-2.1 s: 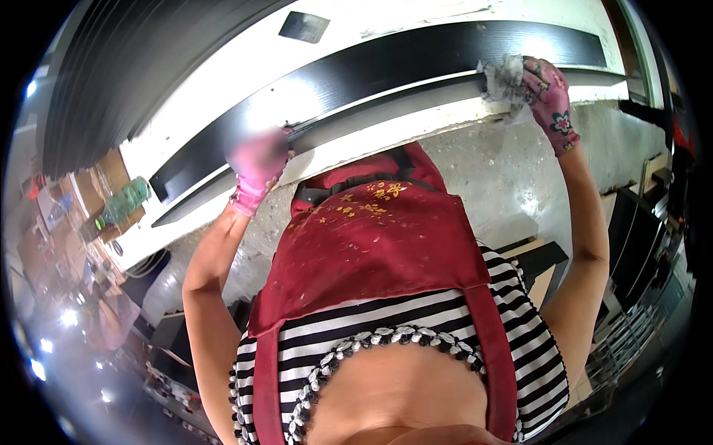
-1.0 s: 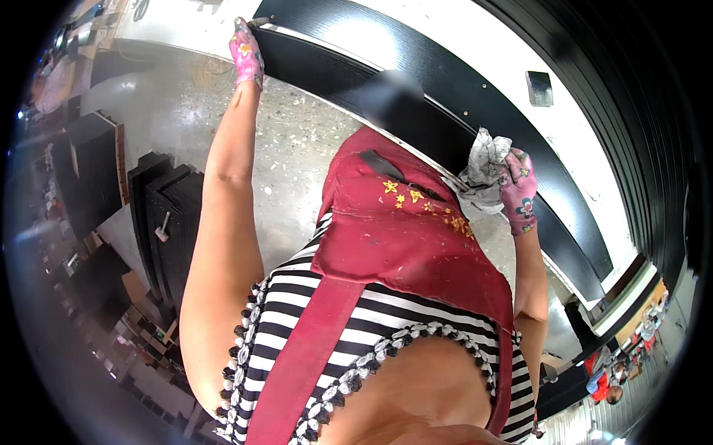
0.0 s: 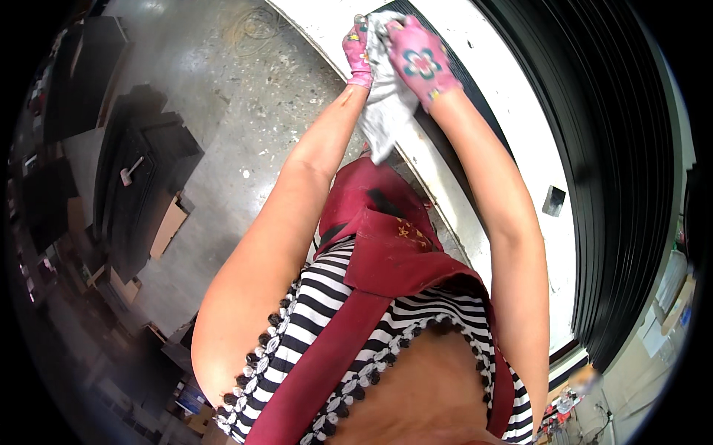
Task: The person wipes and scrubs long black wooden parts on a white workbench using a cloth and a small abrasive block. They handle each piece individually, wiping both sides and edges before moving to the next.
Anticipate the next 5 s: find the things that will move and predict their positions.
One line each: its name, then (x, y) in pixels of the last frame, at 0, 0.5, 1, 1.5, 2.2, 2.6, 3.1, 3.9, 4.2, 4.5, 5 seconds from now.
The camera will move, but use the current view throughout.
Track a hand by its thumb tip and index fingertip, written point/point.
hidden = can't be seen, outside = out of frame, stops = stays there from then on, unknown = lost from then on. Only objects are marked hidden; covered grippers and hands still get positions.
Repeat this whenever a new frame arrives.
long black wooden plank: (443, 150) (450, 153) (454, 186) (448, 184) (457, 201) (497, 254) (488, 259) (495, 235) (507, 264) (507, 279) (495, 259)
stained white cloth: (387, 89) (456, 179) (516, 324) (519, 256) (514, 291) (517, 288) (527, 353) (486, 326) (496, 298) (505, 315) (516, 284)
left hand: (359, 18)/(375, 24) (340, 15)/(347, 33) (332, 10)/(341, 20) (331, 15)/(325, 17) (357, 8)/outside (447, 194)/(473, 188) (447, 182)/(466, 190) (468, 167)/(478, 160) (493, 177)/(487, 172) (493, 205)/(473, 197) (473, 224)/(448, 225)
right hand: (401, 47)/(397, 37) (483, 202)/(487, 186) (527, 331)/(536, 324) (503, 276)/(520, 269) (514, 298)/(519, 292) (505, 295)/(516, 293) (524, 356)/(534, 356) (481, 339)/(486, 332) (498, 304)/(495, 292) (500, 320)/(507, 309) (504, 294)/(520, 292)

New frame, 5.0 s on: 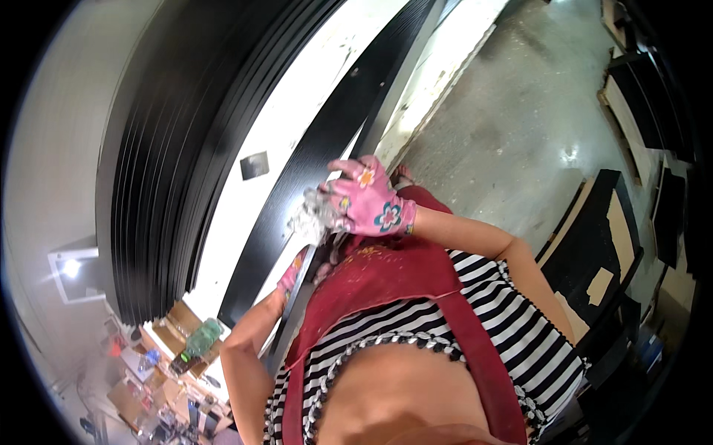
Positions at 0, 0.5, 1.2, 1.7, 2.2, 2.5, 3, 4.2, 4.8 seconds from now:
long black wooden plank: (356, 167) (373, 153) (368, 167) (399, 176) (404, 190) (393, 161) (407, 151) (349, 227) (344, 233)
stained white cloth: (314, 215) (439, 32) (388, 117) outside (475, 107) (424, 171) (408, 118) (412, 102) (446, 79)
left hand: (317, 240)/(332, 255) (320, 242)/(333, 254) (302, 283)/(308, 288) (304, 300)/(306, 304) (296, 304)/(301, 311) (285, 301)/(281, 302) (308, 316)/(308, 308) (304, 315)/(304, 302) (309, 286)/(310, 262)
right hand: (338, 210)/(328, 189) (454, 25)/(454, 15) (403, 112)/(387, 90) outside (487, 87)/(467, 79) (425, 133)/(410, 134) (438, 122)/(402, 117) (441, 95)/(412, 106) (434, 60)/(420, 57)

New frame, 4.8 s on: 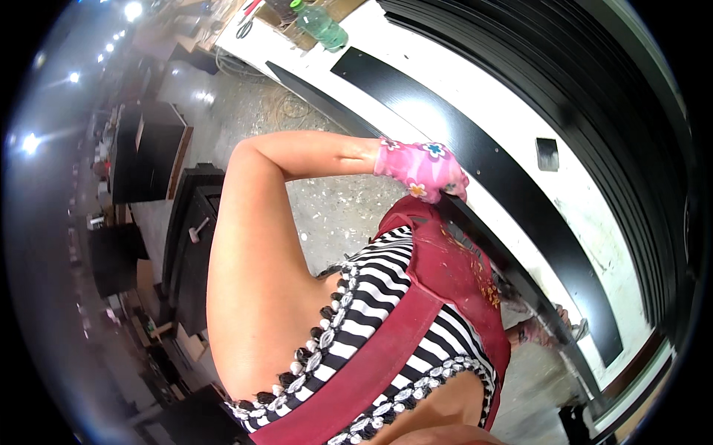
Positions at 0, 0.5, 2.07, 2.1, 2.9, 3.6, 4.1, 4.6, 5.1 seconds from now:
long black wooden plank: (468, 222) (501, 220) (665, 111) (667, 123) (668, 117) (664, 107) hidden hidden hidden
stained white cloth: (563, 325) (527, 318) hidden (687, 263) (653, 142) (685, 168) (524, 221) (587, 308) (594, 325)
left hand: (436, 198)/(462, 203) (469, 177)/(497, 166) unknown
right hand: (579, 322)/(582, 307) (585, 355)/(591, 333) unknown

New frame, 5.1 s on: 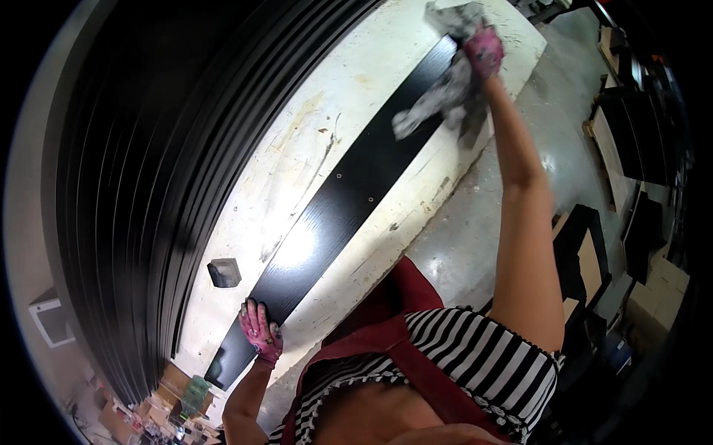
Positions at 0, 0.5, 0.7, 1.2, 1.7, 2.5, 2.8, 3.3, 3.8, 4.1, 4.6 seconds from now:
stained white cloth: (455, 72) (393, 142) (441, 73) (311, 274) (470, 34) (399, 139) (388, 164) (313, 287) (319, 291) (276, 343) (235, 369)
left hand: (274, 321)/(260, 303) (273, 319)/(260, 300) (275, 318)/(261, 299) (273, 319)/(259, 300) (272, 321)/(258, 302) (276, 317)/(264, 297) (277, 316)/(266, 296) (273, 316)/(252, 300) (327, 273)/(302, 258) (256, 330)/(236, 325) (222, 358)/(205, 358)
right hand: (461, 44)/(471, 26) (394, 150)/(388, 125) (460, 59)/(460, 49) (323, 261)/(306, 246) (479, 38)/(484, 29) (406, 123)/(391, 100) (396, 133)/(382, 115) (300, 294)/(279, 281) (308, 208)/(306, 170) (321, 184)/(308, 157) (317, 181)/(307, 160)

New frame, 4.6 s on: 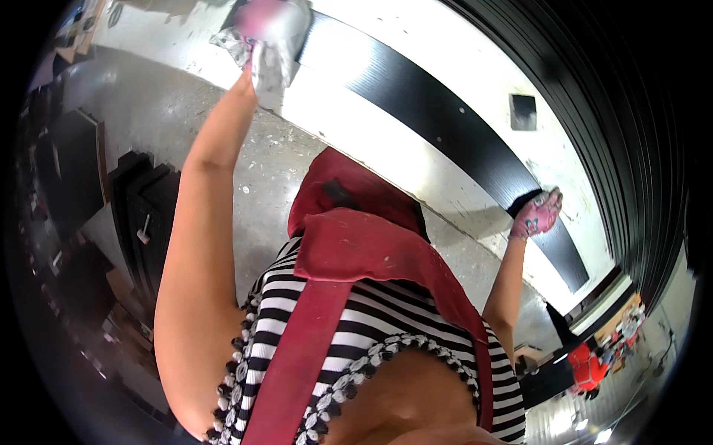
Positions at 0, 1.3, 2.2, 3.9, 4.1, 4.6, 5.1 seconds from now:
stained white cloth: (271, 42) (542, 205) (546, 214) (577, 245) (543, 192) (578, 267) (539, 211)
left hand: (289, 19)/outside (385, 51)/(395, 40) (392, 49)/(400, 36) (418, 73)/(426, 63) (421, 76)/(430, 63) (401, 68)/(405, 47) (414, 75)/(421, 58)
right hand: (545, 194)/(557, 189) (540, 215)/(555, 212) (539, 224)/(540, 225) (566, 246)/(569, 243) (550, 236)/(558, 217) (571, 272)/(575, 276) (541, 246)/(546, 230)

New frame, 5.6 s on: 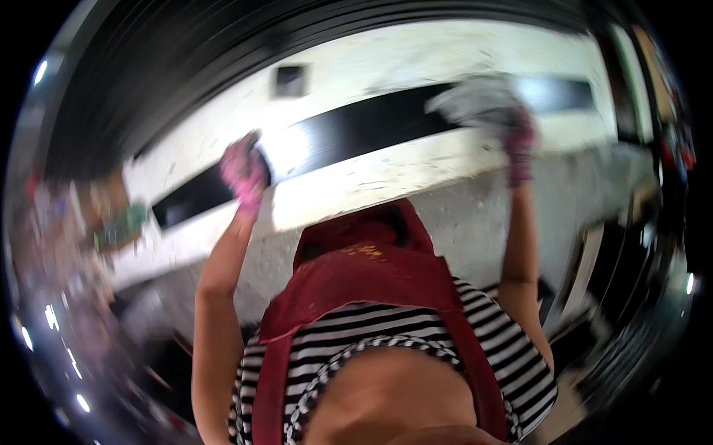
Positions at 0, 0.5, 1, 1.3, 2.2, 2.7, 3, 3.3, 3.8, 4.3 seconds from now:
stained white cloth: (479, 102) (291, 168) (277, 194) (285, 192) (277, 199) (294, 199) (285, 199) (294, 209) (303, 206) (316, 210)
small gray abrasive block: (291, 80) (291, 80) (291, 80) (269, 88) (151, 204) (175, 250) (152, 210) (178, 257) (152, 209) (150, 212)
left hand: (251, 156)/(248, 139) (257, 165)/(242, 149) (273, 186)/(255, 165) (272, 183)/(258, 162) (264, 185)/(245, 169) (275, 169)/(259, 151) (271, 182)/(258, 170) (274, 174)/(257, 153) (282, 173)/(270, 156) (286, 167)/(298, 147)
right hand: (496, 122)/(500, 99) (313, 189)/(300, 163) (295, 88)/(316, 61) (281, 96)/(289, 61) (162, 198)/(150, 188) (184, 241)/(177, 233) (161, 203)/(151, 194) (187, 248)/(178, 237) (166, 202)/(156, 192) (163, 207)/(154, 197)

